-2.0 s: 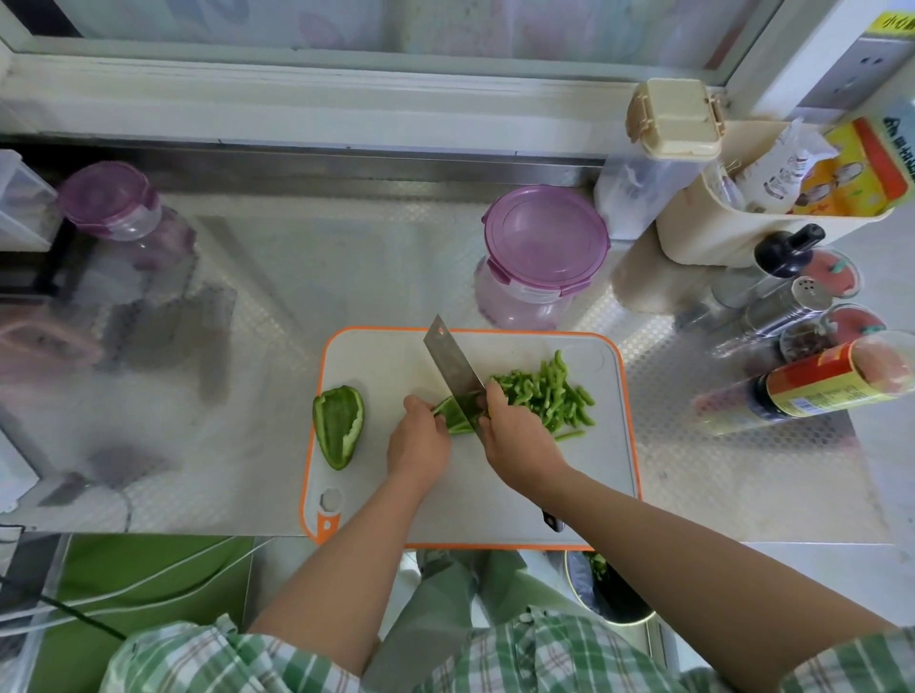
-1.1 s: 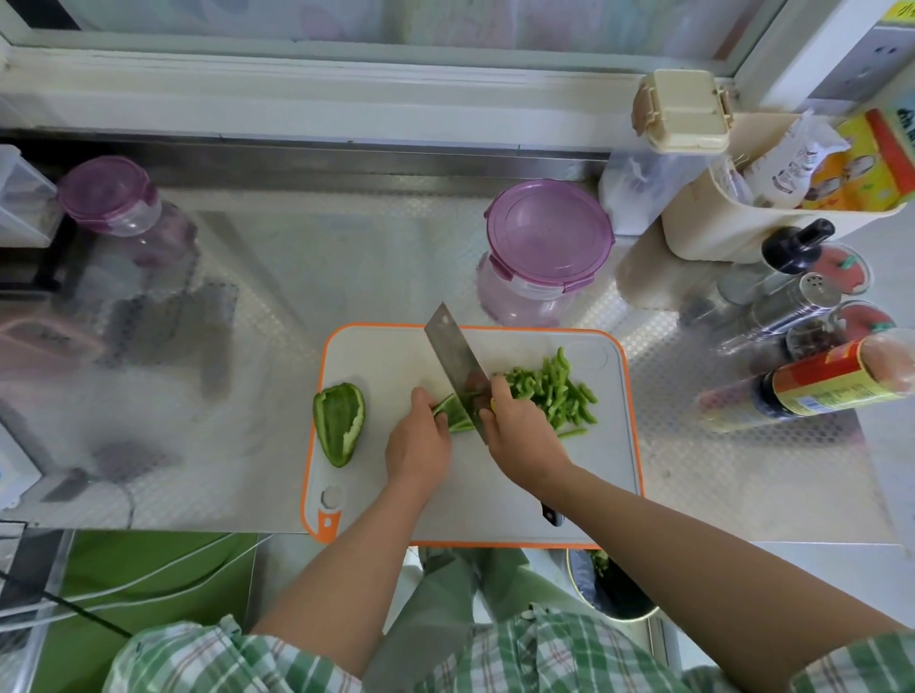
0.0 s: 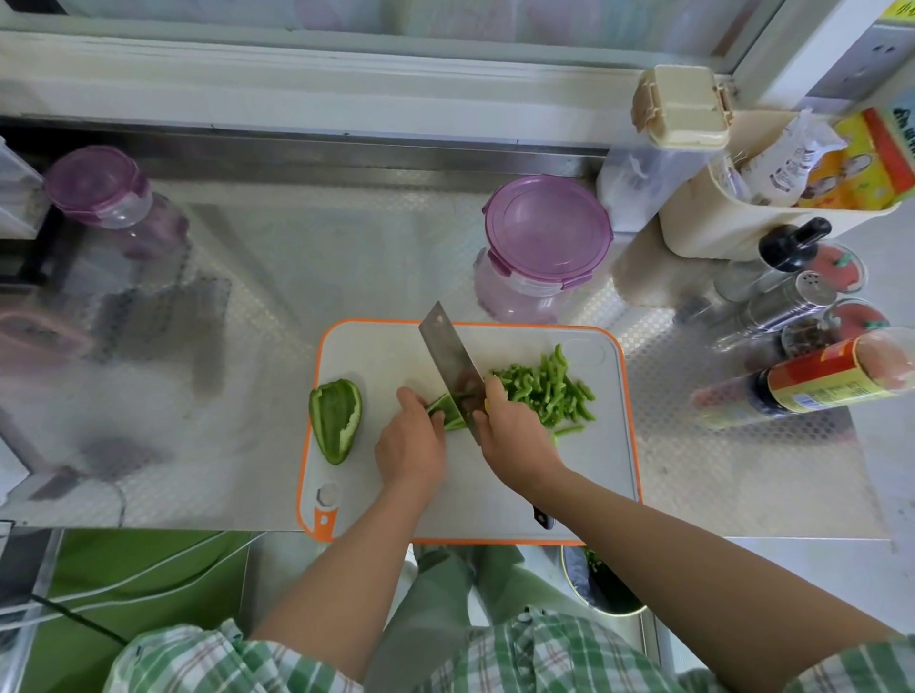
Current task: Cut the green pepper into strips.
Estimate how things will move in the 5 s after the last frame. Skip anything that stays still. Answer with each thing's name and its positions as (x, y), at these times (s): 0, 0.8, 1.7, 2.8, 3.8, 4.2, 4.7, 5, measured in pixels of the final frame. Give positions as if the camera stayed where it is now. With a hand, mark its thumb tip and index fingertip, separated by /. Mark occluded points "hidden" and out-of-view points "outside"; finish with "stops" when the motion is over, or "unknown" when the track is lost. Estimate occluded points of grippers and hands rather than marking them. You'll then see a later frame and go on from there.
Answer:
left hand: (434, 407)/(418, 406) (434, 406)/(418, 407) (443, 415)/(428, 417) (443, 419)/(432, 420) (438, 419)/(425, 421) stops
right hand: (479, 407)/(486, 396) (484, 418)/(473, 402) (490, 422)/(498, 416) (487, 417)/(488, 401) (481, 421)/(484, 412) (477, 414)/(478, 398) (477, 419)/(482, 411) (483, 429)/(476, 412)

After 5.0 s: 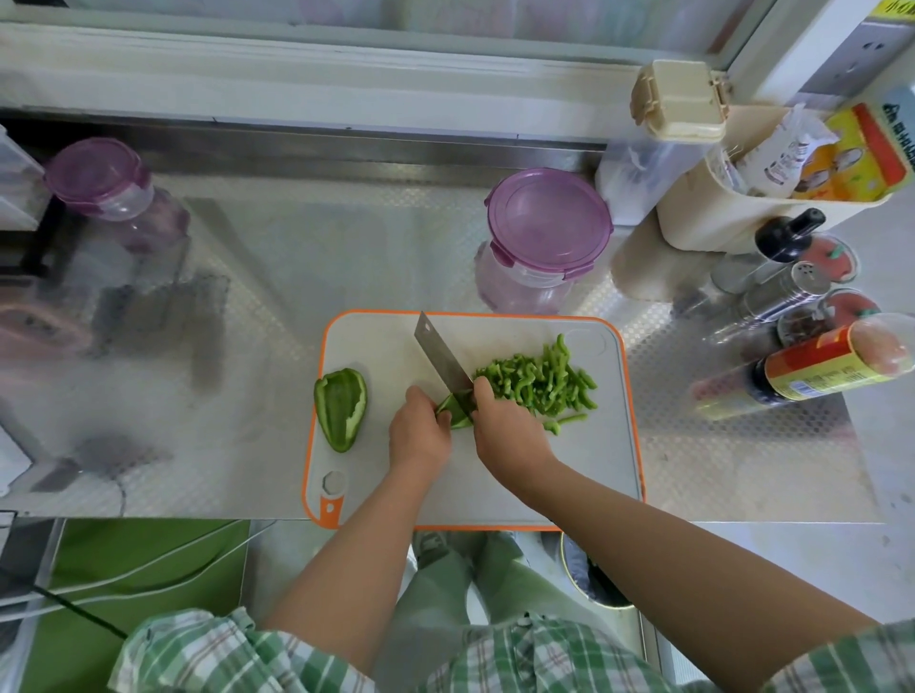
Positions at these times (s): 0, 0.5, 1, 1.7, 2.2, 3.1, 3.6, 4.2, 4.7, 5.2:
right hand: (488, 417)/(481, 400) (486, 399)/(493, 384) (483, 411)/(481, 402) (481, 410)/(485, 400) (480, 416)/(474, 397) (476, 418)/(470, 407) (474, 409)/(482, 401) (473, 411)/(470, 404) (467, 407)/(474, 402) (473, 419)/(467, 404)

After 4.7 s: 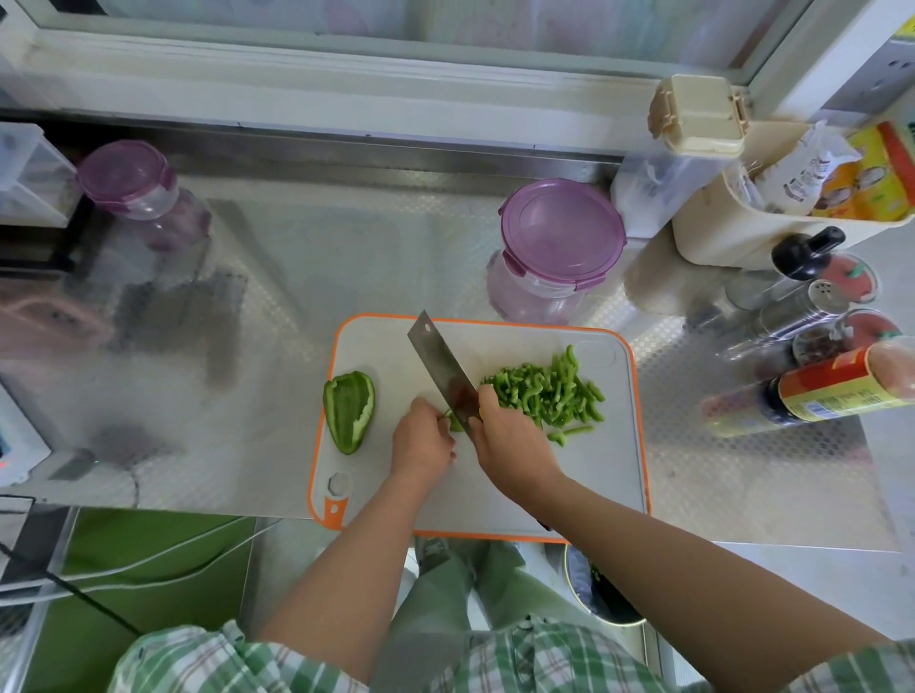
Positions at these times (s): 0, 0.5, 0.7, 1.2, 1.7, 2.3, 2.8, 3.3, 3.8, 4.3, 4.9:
steel cleaver with black handle: (443, 367) (437, 372) (438, 369) (443, 373) (434, 372) (459, 363) (463, 365) (443, 376) (468, 362) (457, 372) (461, 355)
wide green pepper half: (349, 410) (349, 410) (349, 410) (349, 410) (349, 410) (349, 410) (349, 410) (335, 410) (401, 396) (424, 411) (440, 402)
left hand: (439, 420)/(440, 422) (437, 424)/(440, 424) (439, 430)/(437, 425) (437, 419)/(439, 427) (436, 421)/(440, 427) (453, 416)/(447, 414) (462, 412)/(462, 412) (410, 401)/(391, 383) (391, 430)/(384, 399) (425, 438)/(385, 398) (452, 408)/(427, 393)
right hand: (472, 415)/(480, 410) (478, 427)/(473, 412) (471, 417)/(470, 404) (471, 421)/(477, 410) (472, 427)/(469, 416) (489, 413)/(487, 401) (486, 414)/(493, 403) (470, 417)/(474, 406) (489, 403)/(498, 403) (486, 415)/(492, 400) (488, 402)/(494, 394)

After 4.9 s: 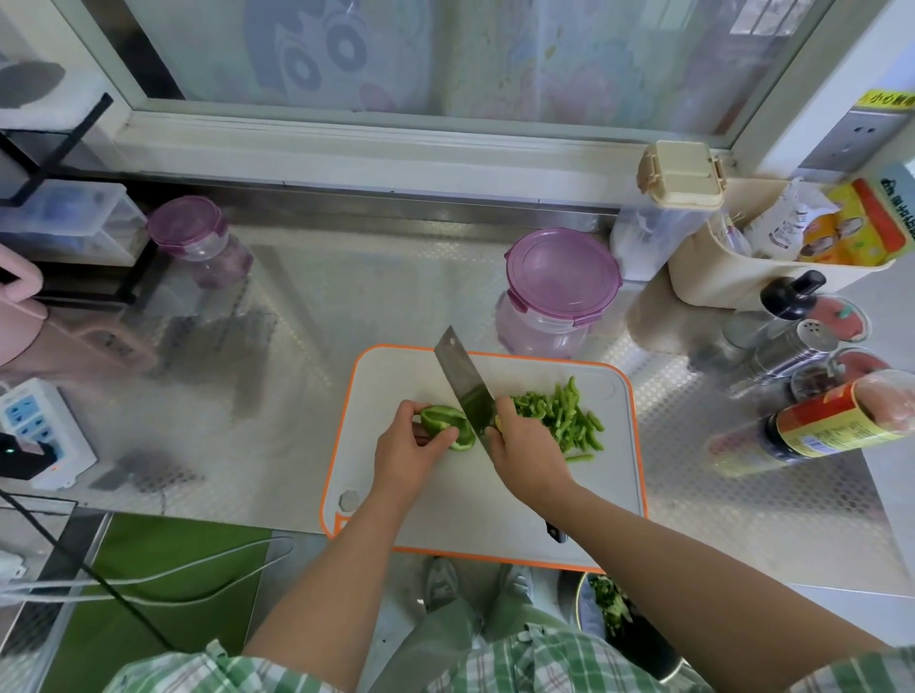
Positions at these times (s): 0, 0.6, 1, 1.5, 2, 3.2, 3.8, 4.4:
steel cleaver with black handle: (466, 381) (454, 393) (459, 386) (462, 393) (475, 388) (455, 397) (458, 381) (454, 398)
left hand: (457, 431)/(434, 416) (462, 435)/(431, 419) (457, 452)/(427, 433) (457, 442)/(430, 435) (454, 436)/(429, 431) (454, 437)/(430, 426) stops
right hand: (490, 425)/(496, 419) (494, 441)/(484, 423) (486, 430)/(489, 417) (494, 438)/(492, 422) (496, 433)/(502, 420) (494, 449)/(485, 422) (475, 422)/(484, 418) (489, 447)/(485, 422)

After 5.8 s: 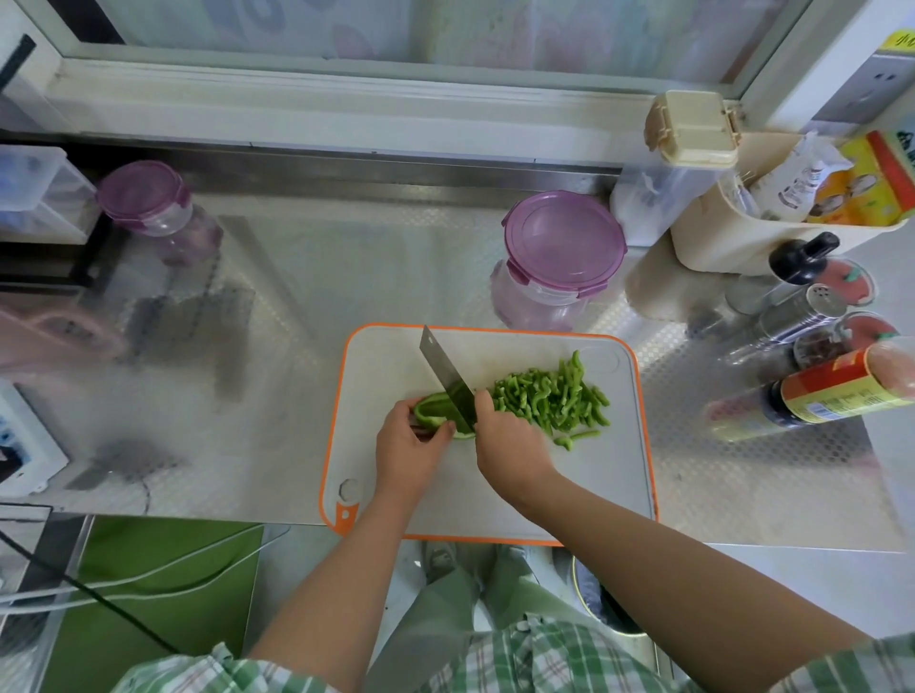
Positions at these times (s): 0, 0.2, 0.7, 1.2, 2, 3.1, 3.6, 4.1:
steel cleaver with black handle: (449, 377) (448, 375) (451, 377) (460, 362) (455, 373) (452, 357) (453, 373) (458, 360)
left hand: (452, 422)/(432, 401) (452, 424)/(433, 402) (449, 424)/(431, 403) (443, 424)/(419, 394) (446, 417)/(426, 388) stops
right hand: (500, 429)/(482, 398) (500, 429)/(483, 394) (499, 433)/(484, 399) (482, 404)/(489, 396) (482, 417)/(484, 399) (477, 402)/(483, 391) (482, 416)/(483, 393) (483, 402)/(486, 392)

